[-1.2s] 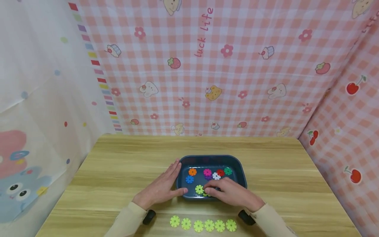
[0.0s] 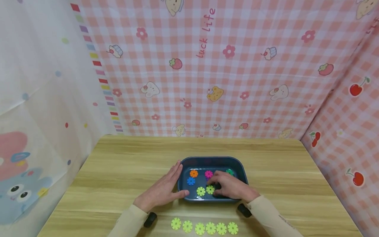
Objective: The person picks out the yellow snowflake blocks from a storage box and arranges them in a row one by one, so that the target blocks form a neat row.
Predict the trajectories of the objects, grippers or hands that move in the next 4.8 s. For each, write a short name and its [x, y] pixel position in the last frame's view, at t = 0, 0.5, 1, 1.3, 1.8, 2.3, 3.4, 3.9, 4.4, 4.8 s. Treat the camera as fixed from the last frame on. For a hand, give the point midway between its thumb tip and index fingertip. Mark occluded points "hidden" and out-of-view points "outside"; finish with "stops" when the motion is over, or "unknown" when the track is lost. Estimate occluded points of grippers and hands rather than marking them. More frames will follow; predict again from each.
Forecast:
yellow snowflake block: [210, 190] [211, 189] [212, 189] [213, 190] [213, 189] [212, 186] [228, 193] [239, 202] [243, 214] [244, 221]
right hand: [207, 186] [208, 186] [208, 185] [210, 187] [210, 187] [209, 184] [225, 191] [234, 199] [237, 211] [239, 218]

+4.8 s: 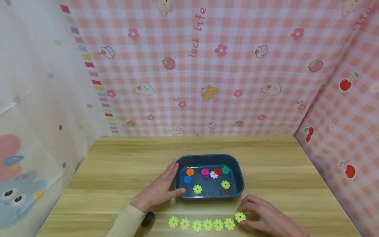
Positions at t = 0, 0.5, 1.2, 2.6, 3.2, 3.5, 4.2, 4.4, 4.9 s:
right hand: [234, 214] [234, 216] [234, 218] [213, 186] [200, 183] [196, 182] [193, 184] stops

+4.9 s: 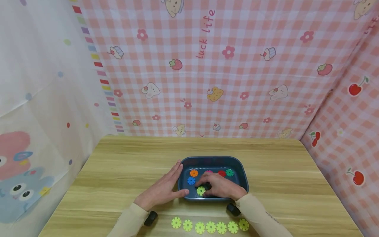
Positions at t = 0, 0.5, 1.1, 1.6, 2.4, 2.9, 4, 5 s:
yellow snowflake block: [201, 191] [202, 190] [204, 184] [212, 183] [229, 190] [240, 195] [254, 210] [255, 223]
right hand: [197, 188] [198, 188] [201, 182] [208, 180] [225, 187] [235, 193] [248, 208] [248, 219]

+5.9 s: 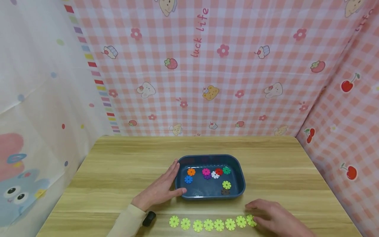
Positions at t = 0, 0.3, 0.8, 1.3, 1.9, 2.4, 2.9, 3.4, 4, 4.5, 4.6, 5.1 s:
yellow snowflake block: [227, 185] [227, 185] [227, 185] [222, 182] [213, 183] [213, 183] [213, 183] [212, 179] [219, 179] [229, 182] [231, 183] [242, 189]
right hand: [244, 210] [238, 194] [220, 179] [212, 180] [212, 179] [211, 180] [210, 180] [209, 178] [216, 177] [225, 180] [227, 181] [238, 186]

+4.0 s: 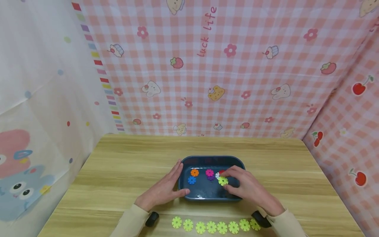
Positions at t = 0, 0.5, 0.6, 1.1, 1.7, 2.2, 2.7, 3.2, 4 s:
yellow snowflake block: [223, 180] [233, 185] [236, 186] [247, 191] [259, 202] [267, 211] [268, 219] [269, 222] [269, 223]
right hand: [220, 179] [229, 182] [231, 183] [242, 189] [254, 198] [260, 208] [263, 215] [263, 217] [263, 180]

